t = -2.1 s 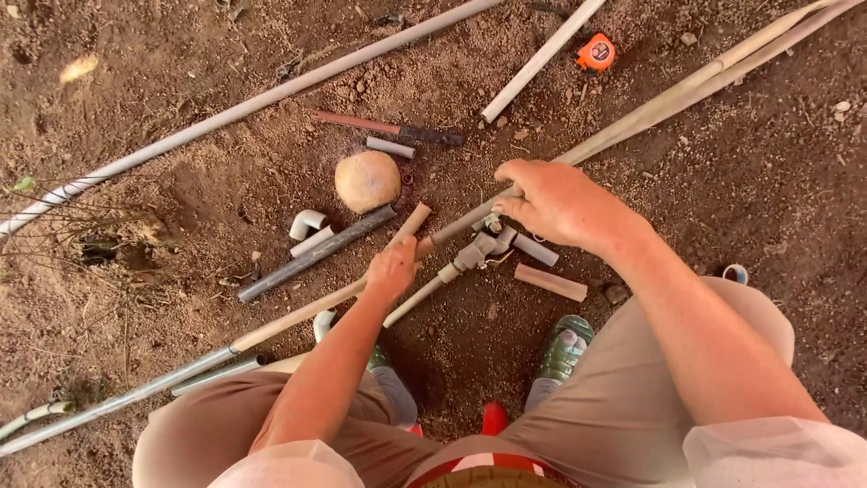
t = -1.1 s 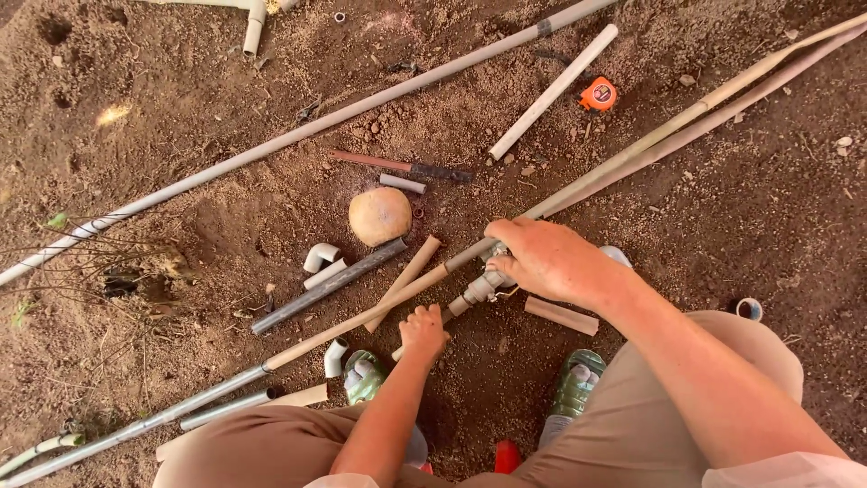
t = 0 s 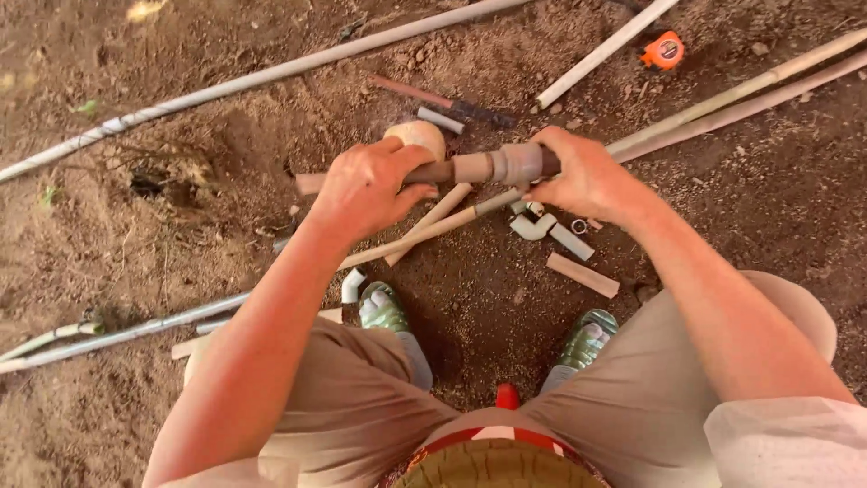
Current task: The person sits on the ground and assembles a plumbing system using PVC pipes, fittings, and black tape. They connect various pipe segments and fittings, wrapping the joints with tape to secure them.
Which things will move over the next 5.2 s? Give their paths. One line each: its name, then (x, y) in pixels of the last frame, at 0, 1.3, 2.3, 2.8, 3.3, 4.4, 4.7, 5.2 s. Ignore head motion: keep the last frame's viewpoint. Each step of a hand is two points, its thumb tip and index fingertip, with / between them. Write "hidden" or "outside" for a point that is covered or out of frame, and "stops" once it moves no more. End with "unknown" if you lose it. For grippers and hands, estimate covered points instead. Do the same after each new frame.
grey PVC ball valve: (515, 164) (504, 184) (528, 155) (534, 156) (510, 161) (424, 191) (411, 196) (409, 196)
short brownish PVC pipe: (373, 179) (382, 186) (423, 168) (416, 192) (381, 90) (288, 79) stops
left hand: (426, 187)/(428, 162) (436, 193)/(413, 185) (423, 165)/(410, 161) (459, 198)/(428, 200) (352, 72)/(277, 18) (273, 61)/(328, 80) (268, 53)/(323, 78) (250, 53)/(312, 73)
right hand: (526, 194)/(529, 150) (509, 210)/(516, 168) (541, 176)/(540, 133) (560, 164)/(543, 122) (504, 199)/(506, 168) (433, 227)/(465, 199) (427, 230)/(435, 209) (423, 228)/(436, 209)

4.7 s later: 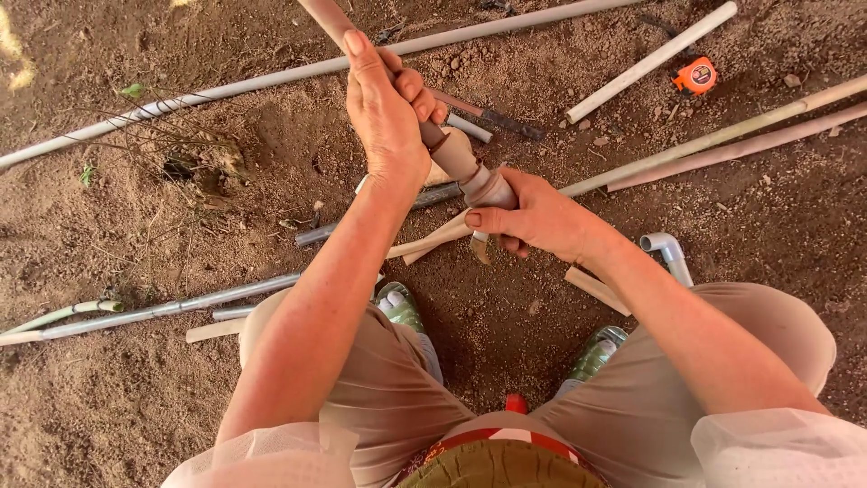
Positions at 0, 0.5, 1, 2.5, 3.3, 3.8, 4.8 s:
grey PVC ball valve: (481, 183) (479, 183) (475, 175) (489, 204) (481, 207) (498, 238) (602, 145)
short brownish PVC pipe: (373, 65) (371, 68) (364, 63) (357, 98) (341, 100) (270, 86) (481, 204)
left hand: (349, 41)/(391, 71) (335, 38)/(382, 65) (324, 29)/(371, 55) (299, 15)/(341, 66) (278, 14)/(322, 67) outside/(224, 22) (544, 182)/(539, 176)
right hand: (472, 226)/(477, 208) (468, 223)/(478, 207) (462, 220)/(485, 194) (470, 244)/(504, 211) (462, 254)/(494, 215) (501, 286)/(495, 245) (637, 121)/(571, 156)

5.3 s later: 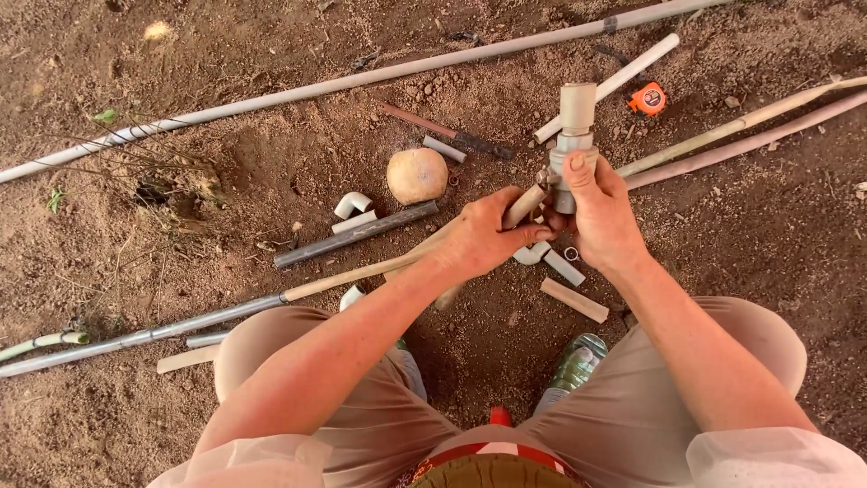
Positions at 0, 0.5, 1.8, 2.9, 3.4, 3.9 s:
grey PVC ball valve: (573, 156) (565, 158) (670, 103) (701, 101) hidden hidden
short brownish PVC pipe: (490, 244) (462, 205) (495, 261) stops
long jointed beige and grey pipe: (406, 259) (406, 259) (406, 259) (421, 184) (317, 241) (238, 245)
left hand: (553, 231)/(535, 216) (508, 192)/(518, 175) (480, 256)/(458, 235) (336, 232)/(345, 209) (302, 254)/(319, 239) (200, 258)/(204, 255)
right hand: (575, 144)/(555, 169) (580, 137)/(541, 179) (661, 117)/(666, 101) (773, 64)/(715, 78) unknown

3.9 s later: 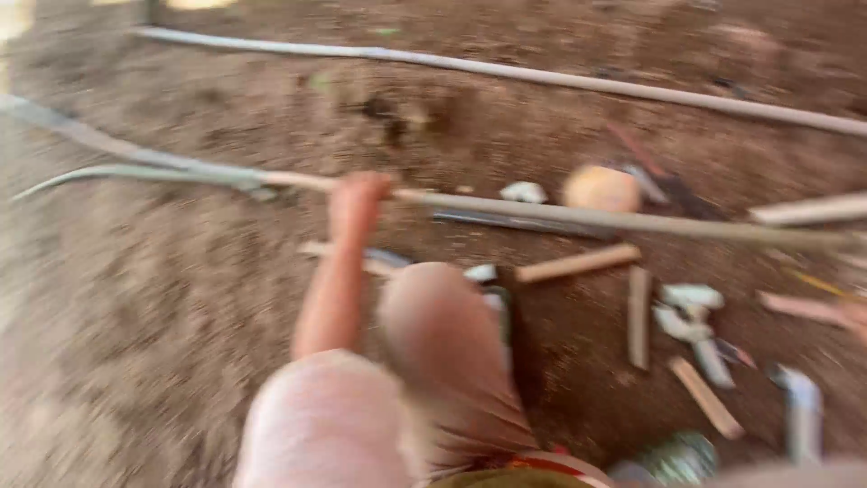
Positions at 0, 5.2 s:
long jointed beige and grey pipe: (433, 199) outside
left hand: (379, 191)/(381, 190) outside

